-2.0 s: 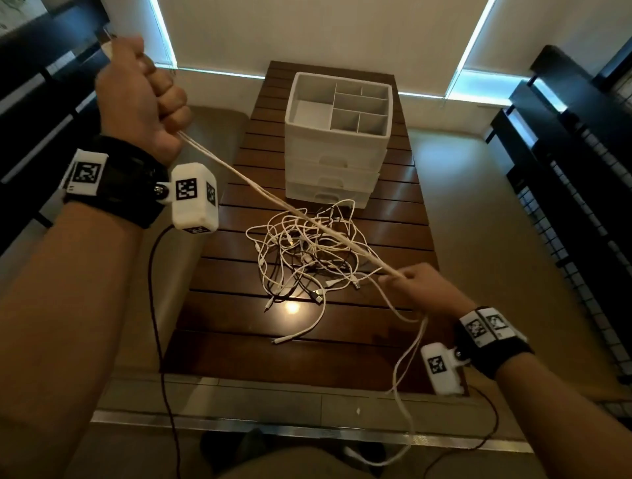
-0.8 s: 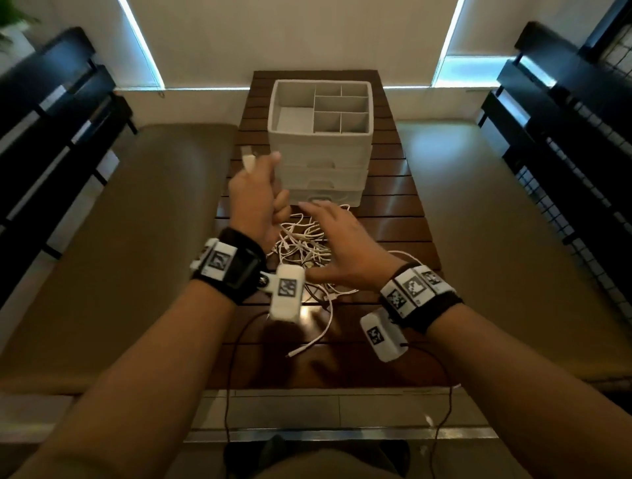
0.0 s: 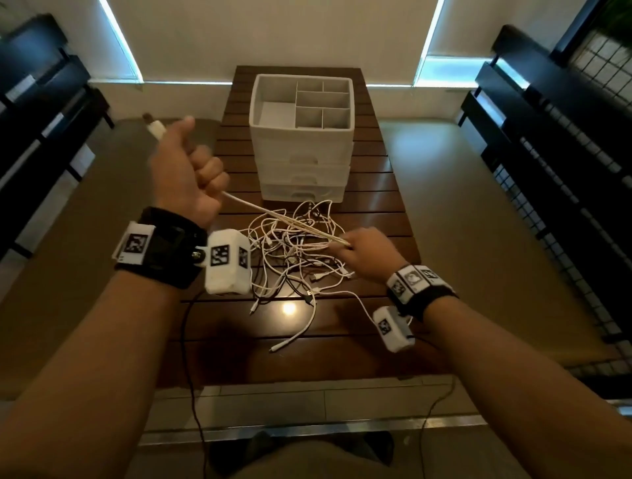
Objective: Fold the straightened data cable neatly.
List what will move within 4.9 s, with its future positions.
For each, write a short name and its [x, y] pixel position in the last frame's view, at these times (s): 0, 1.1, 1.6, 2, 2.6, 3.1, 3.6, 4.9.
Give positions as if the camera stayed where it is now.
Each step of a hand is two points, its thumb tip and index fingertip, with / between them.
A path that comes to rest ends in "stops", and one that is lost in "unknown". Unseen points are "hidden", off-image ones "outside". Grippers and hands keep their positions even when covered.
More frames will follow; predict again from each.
bunch of white data cables: [288, 219] [275, 236] [271, 253] [267, 256] [288, 239] [301, 225] [288, 241] [287, 226]
left hand: [190, 122]/[176, 155] [171, 148]/[163, 179] [170, 142]/[160, 176] [170, 142]/[160, 178] [164, 141]/[153, 176] [171, 147]/[160, 180] [190, 130]/[177, 169] [225, 136]/[214, 171]
right hand: [328, 244]/[348, 263] [340, 241]/[348, 257] [319, 307]/[342, 299] [323, 295]/[331, 305] [371, 270]/[380, 280] [403, 213]/[406, 206] [312, 216]/[318, 190] [305, 277]/[306, 222]

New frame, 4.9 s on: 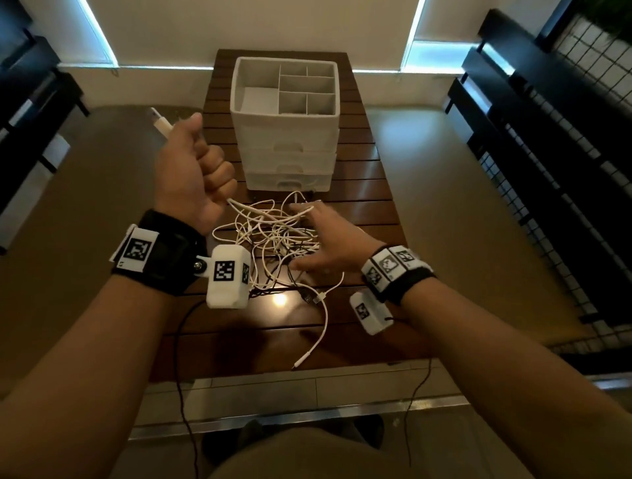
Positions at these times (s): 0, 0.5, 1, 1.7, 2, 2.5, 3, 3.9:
bunch of white data cables: [272, 215] [286, 213] [288, 222] [286, 243] [298, 242] [284, 244] [259, 258] [274, 231]
white data cable: hidden hidden hidden hidden hidden hidden [265, 227] [253, 192]
left hand: [202, 121]/[191, 158] [199, 98]/[190, 135] [178, 117]/[165, 155] [167, 147]/[152, 183] [158, 136]/[143, 175] [157, 139]/[144, 177] [167, 166]/[155, 201] [191, 141]/[208, 146]
right hand: [291, 267]/[292, 211] [330, 235]/[353, 206] [348, 248]/[357, 264] [357, 257]/[365, 272] [412, 262]/[415, 269] [363, 235]/[366, 234] [269, 218]/[268, 221] [300, 231]/[309, 240]

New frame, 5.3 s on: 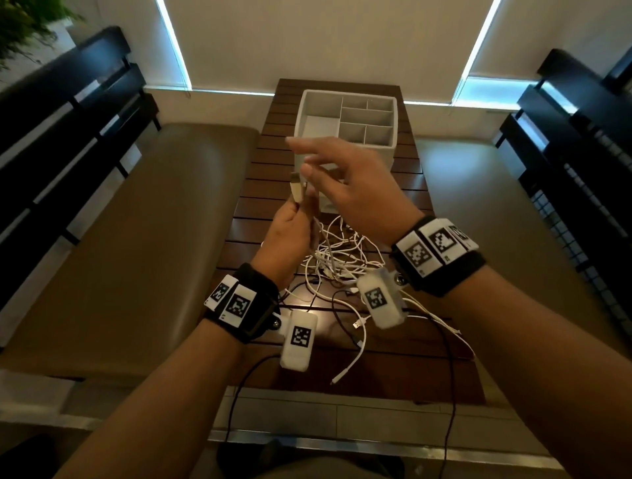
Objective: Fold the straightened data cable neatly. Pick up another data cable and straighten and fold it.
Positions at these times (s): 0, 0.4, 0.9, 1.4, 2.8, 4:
bunch of white data cables: [331, 259] [332, 260] [311, 243] [305, 229] [348, 229] [326, 138]
left hand: [311, 187]/[323, 208] [322, 202]/[319, 221] [256, 152]/[255, 183] [169, 144]/[173, 178] [363, 234]/[349, 236] [272, 127]/[273, 163]
right hand: [307, 167]/[293, 142] [301, 182]/[290, 181] [330, 265]/[344, 278] [383, 248]/[400, 258] [354, 214]/[358, 218] [403, 170]/[401, 182]

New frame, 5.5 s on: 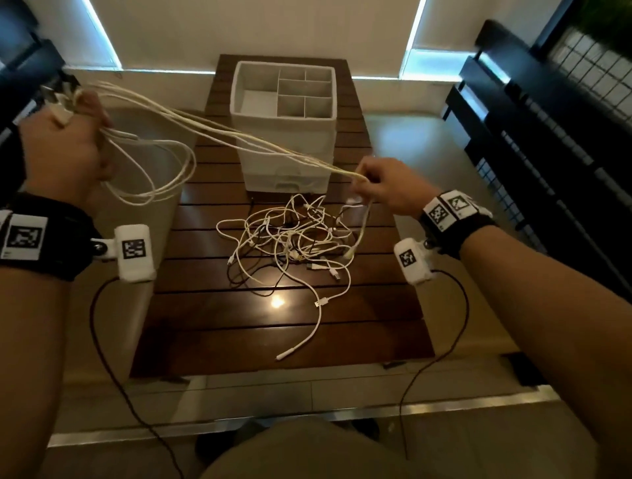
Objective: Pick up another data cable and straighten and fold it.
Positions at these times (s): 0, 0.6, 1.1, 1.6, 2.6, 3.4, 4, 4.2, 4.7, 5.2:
bunch of white data cables: [222, 133] [251, 124] [322, 143] [329, 142] [271, 178] [252, 224] [250, 205] [260, 212] [297, 242] [260, 247]
left hand: [92, 94]/[105, 120] [149, 124]/[155, 156] [300, 193]/[297, 202] [300, 191]/[302, 199] [198, 169]/[204, 179] [206, 112]/[200, 166] unknown
right hand: [351, 188]/[356, 190] [358, 148]/[353, 153] [324, 138]/[319, 145] [336, 136]/[328, 141] [435, 212]/[421, 216] [244, 256]/[241, 202] [311, 216]/[320, 234] [349, 229]/[361, 248] [373, 265]/[389, 248] [262, 256]/[274, 266]

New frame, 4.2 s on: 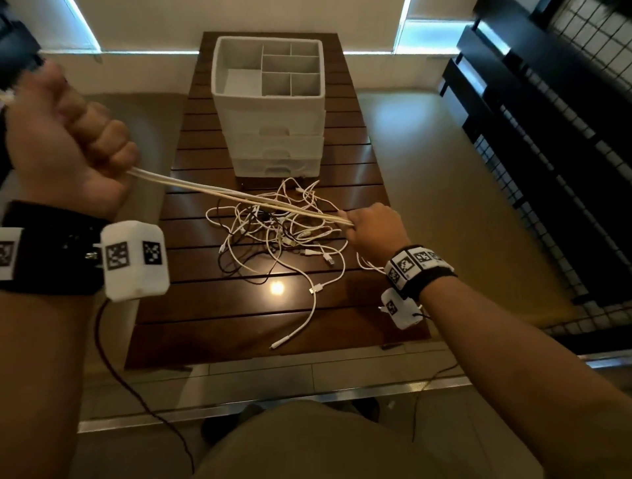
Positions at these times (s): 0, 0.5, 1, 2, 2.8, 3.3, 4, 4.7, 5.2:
bunch of white data cables: [247, 198] [286, 228] [246, 234] [266, 258] [282, 261] [285, 257] [270, 251] [265, 240] [256, 234]
white data cable: hidden hidden hidden [299, 198] [260, 124] [222, 43] [245, 190] [246, 163] [226, 167]
right hand: [340, 213]/[353, 231] [367, 249]/[383, 231] [250, 244]/[263, 254] [301, 208]/[303, 208] [247, 61]/[243, 72] [239, 4]/[231, 13] [277, 212]/[283, 222] [244, 147]/[246, 157] [220, 166]/[227, 179]

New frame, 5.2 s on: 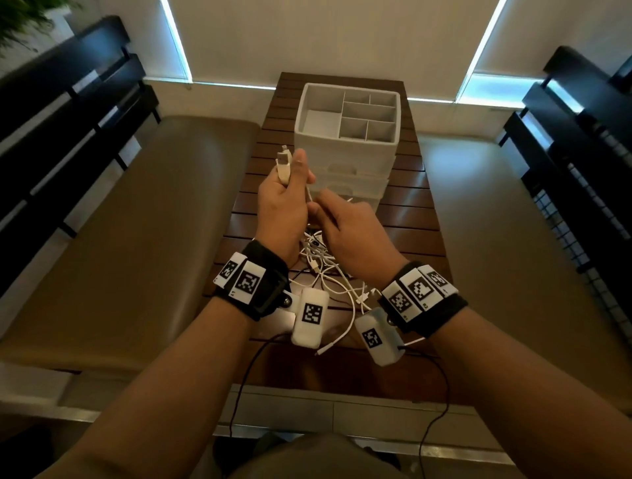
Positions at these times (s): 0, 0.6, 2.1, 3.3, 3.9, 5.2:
bunch of white data cables: [331, 272] [306, 224] [358, 201] [330, 193] [343, 146] [307, 303]
left hand: [301, 155]/[311, 184] [276, 122]/[271, 164] [347, 200]/[336, 219] [293, 195]/[289, 219] [286, 188]/[278, 221] [253, 220]/[253, 248]
right hand: [309, 204]/[313, 217] [315, 224]/[326, 239] [364, 230]/[380, 232] [359, 256]/[364, 263] [389, 167]/[394, 207] [377, 292]/[381, 295]

